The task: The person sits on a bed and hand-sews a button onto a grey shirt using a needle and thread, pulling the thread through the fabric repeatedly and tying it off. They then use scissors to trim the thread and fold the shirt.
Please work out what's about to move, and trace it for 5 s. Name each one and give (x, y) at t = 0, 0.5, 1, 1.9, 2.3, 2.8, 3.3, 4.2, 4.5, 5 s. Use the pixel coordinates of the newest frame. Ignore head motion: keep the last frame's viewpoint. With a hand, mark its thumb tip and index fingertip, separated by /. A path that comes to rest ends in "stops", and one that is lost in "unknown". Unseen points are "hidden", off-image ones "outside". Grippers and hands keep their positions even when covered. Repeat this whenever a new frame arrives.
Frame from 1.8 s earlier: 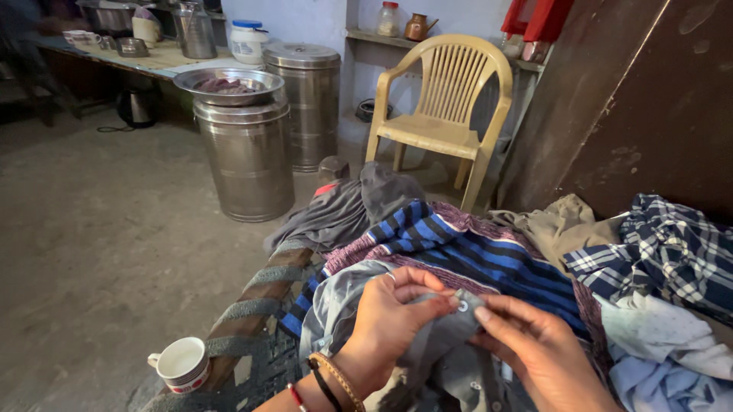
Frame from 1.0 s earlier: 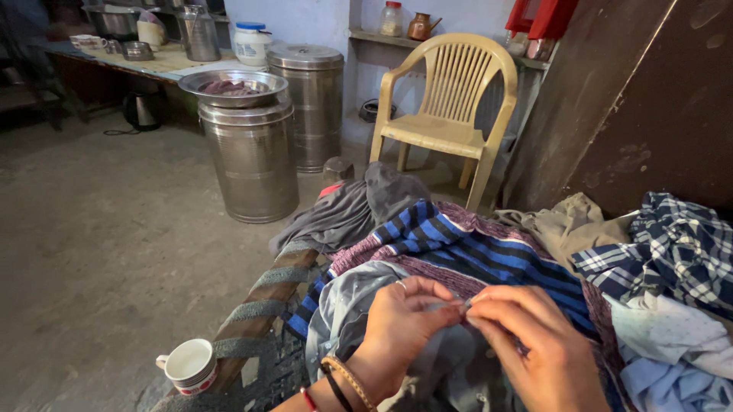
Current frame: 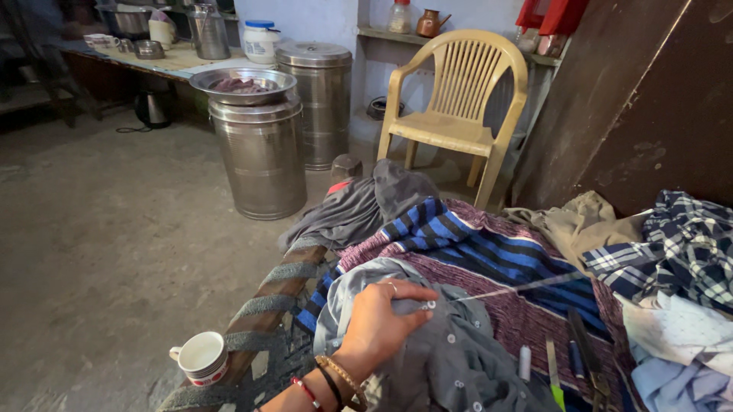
grey button-up shirt: (426, 346) (427, 346) (427, 342) (439, 356) (439, 342) (434, 347) (434, 348) (442, 348) stops
sewing needle with white thread: hidden hidden hidden outside (501, 281) (458, 296) (458, 298) (464, 300) (471, 296) (469, 293)
left hand: (427, 316)/(430, 298) (418, 309)/(424, 297) (393, 290)/(393, 276) (393, 277)/(391, 264) (431, 285)/(434, 272) (446, 297)/(452, 284) (446, 297)/(450, 285) (448, 306)/(468, 290) (454, 303)/(469, 286) (462, 300)/(459, 273)
right hand: (498, 290)/(497, 287) (454, 298)/(453, 293) (645, 228)/(649, 218) outside (514, 290)/(507, 280) (459, 304)/(459, 300) (461, 308)/(463, 304) (470, 308)/(474, 290) (472, 311)/(472, 290) (476, 307)/(478, 286)

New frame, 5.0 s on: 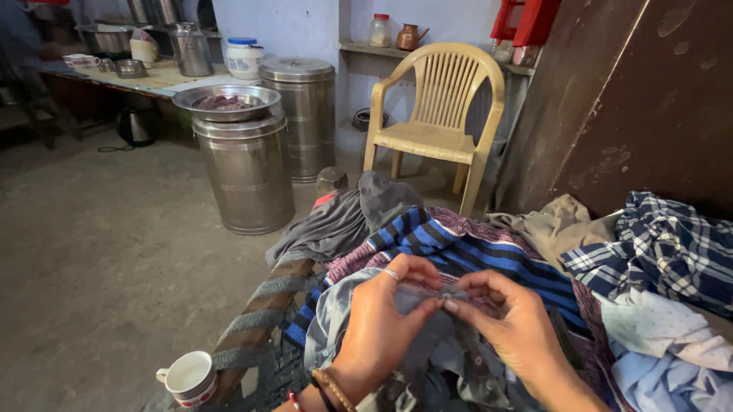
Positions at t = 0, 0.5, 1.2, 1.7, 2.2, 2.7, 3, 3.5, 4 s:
grey button-up shirt: (421, 349) (423, 349) (421, 351) (425, 345) (420, 341) (422, 339) (423, 339) (406, 353) (408, 385)
sewing needle with white thread: (446, 296) (457, 304) (548, 196) (502, 249) (471, 288) (500, 278) (494, 310) (479, 374) (487, 360)
left hand: (436, 303)/(432, 277) (441, 321)/(445, 305) (440, 299)/(450, 285) (442, 290)/(442, 281) (438, 288)/(442, 275) (443, 284)/(446, 271) (435, 279)/(437, 267) (421, 337)/(428, 328) (417, 355)/(415, 330)
right hand: (452, 309)/(454, 289) (465, 313)/(457, 310) (556, 190)/(551, 193) (505, 262)/(510, 254) (476, 290)/(474, 292) (531, 270)/(514, 276) (519, 304)/(502, 308) (493, 375)/(479, 367) (499, 353)/(488, 356)

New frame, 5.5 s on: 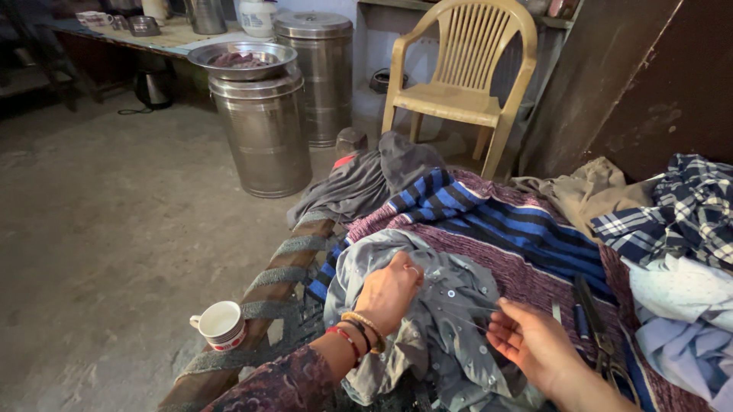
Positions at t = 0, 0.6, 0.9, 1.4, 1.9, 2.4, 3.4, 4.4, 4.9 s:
sewing needle with white thread: (495, 307) (504, 314) (508, 317) (499, 316) (409, 251) (415, 226) (411, 144) (444, 137) (481, 165)
left hand: (410, 287)/(421, 279) (412, 271)/(415, 270) (407, 263)/(407, 255) (404, 239)/(403, 238) (411, 270)/(409, 264) (407, 217)/(413, 227) (396, 135)/(404, 145) (429, 123)/(437, 130) (470, 140)/(471, 150)
right hand: (508, 304)/(503, 307) (520, 312)/(514, 314) (525, 317)/(519, 319) (515, 317)/(506, 320) (515, 310)/(506, 312) (504, 308)/(490, 312) (440, 287)/(441, 266) (455, 253)/(469, 204) (495, 181)/(491, 163)

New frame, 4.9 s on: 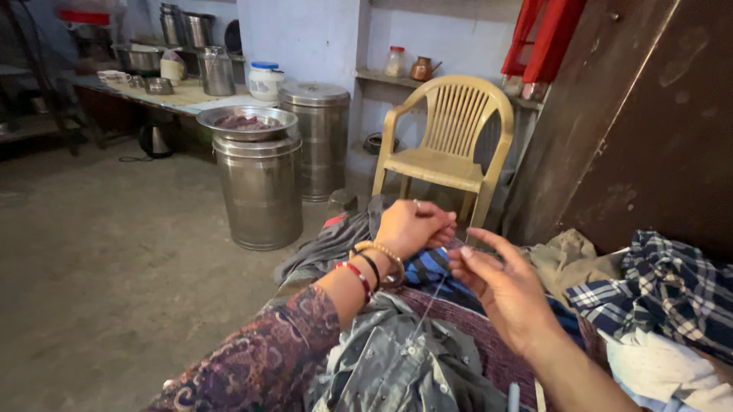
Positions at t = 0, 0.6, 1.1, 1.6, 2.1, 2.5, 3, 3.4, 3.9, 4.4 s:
grey button-up shirt: (407, 366) (407, 366) (407, 366) (407, 366) (407, 366) (407, 366) (419, 384) (413, 386) (414, 381) (422, 377)
sewing needle with white thread: (462, 235) (544, 216) (582, 204) (606, 175) (686, 171) (685, 203) (660, 211) (660, 205) (686, 225) (462, 341)
left hand: (451, 211)/(452, 219) (464, 256)/(467, 281) (453, 294)/(450, 315) (427, 342)/(431, 330) (402, 346)/(404, 332) (386, 347)/(402, 332) (388, 361)/(387, 342) (384, 331)/(389, 338) (399, 345)/(395, 328) (432, 338)/(429, 321)
right hand: (473, 252)/(470, 233) (557, 213)/(558, 207) (594, 197)/(592, 193) (606, 184)/(614, 174) (677, 181)/(688, 176) (674, 211)/(685, 208) (650, 222)/(657, 217) (656, 221)/(664, 215) (682, 223)/(689, 222) (469, 345)/(469, 334)

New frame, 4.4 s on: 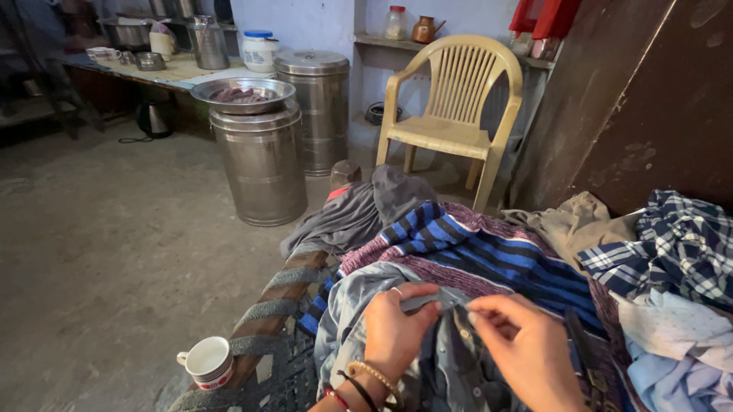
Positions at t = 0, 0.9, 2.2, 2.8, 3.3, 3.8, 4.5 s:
grey button-up shirt: (424, 346) (428, 349) (428, 361) (418, 354) stops
sewing needle with white thread: (467, 309) (458, 308) (460, 290) (602, 202) (492, 248) (456, 303) (455, 280)
left hand: (437, 307)/(434, 291) (447, 305)/(449, 289) (456, 307)/(448, 274) (440, 305)/(437, 276) (429, 293)/(426, 271) (431, 290)/(429, 271) (438, 299)/(438, 279)
right hand: (475, 313)/(474, 302) (467, 313)/(476, 300) (461, 292)/(464, 290) (602, 207)/(607, 198) (501, 246)/(497, 241) (469, 310)/(468, 301) (467, 283)/(455, 270)

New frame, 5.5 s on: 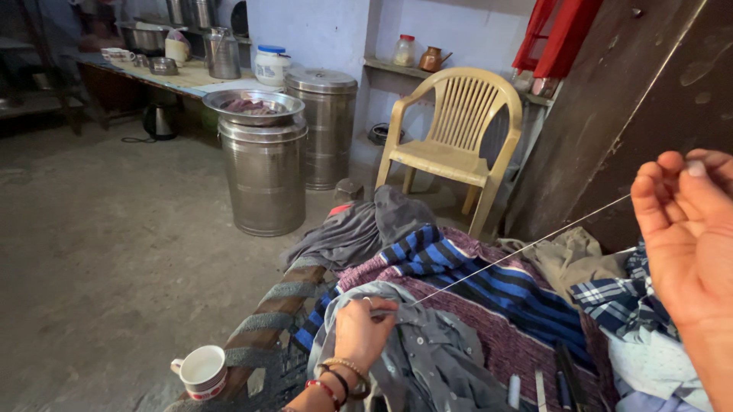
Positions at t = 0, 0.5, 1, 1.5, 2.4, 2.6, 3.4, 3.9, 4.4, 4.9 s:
sewing needle with white thread: (692, 166) (513, 275) (457, 324) (456, 323) (463, 304) (536, 243) (467, 291) (452, 302) (444, 301) (624, 175)
left hand: (391, 317)/(394, 305) (427, 317)/(427, 299) (443, 322)/(443, 302) (447, 324)/(451, 301) (458, 335)/(451, 282) (451, 334)/(451, 288) (418, 305)/(421, 284) (427, 305)/(432, 283) (434, 314)/(437, 293) (407, 311)/(414, 293)
right hand: (691, 166)/(699, 161) (528, 281)/(520, 271) (461, 328)/(466, 323) (461, 330)/(472, 316) (472, 297)/(467, 301) (537, 242)/(531, 239) (479, 297)/(474, 284) (460, 312)/(457, 296) (455, 310)/(443, 299) (621, 189)/(614, 179)

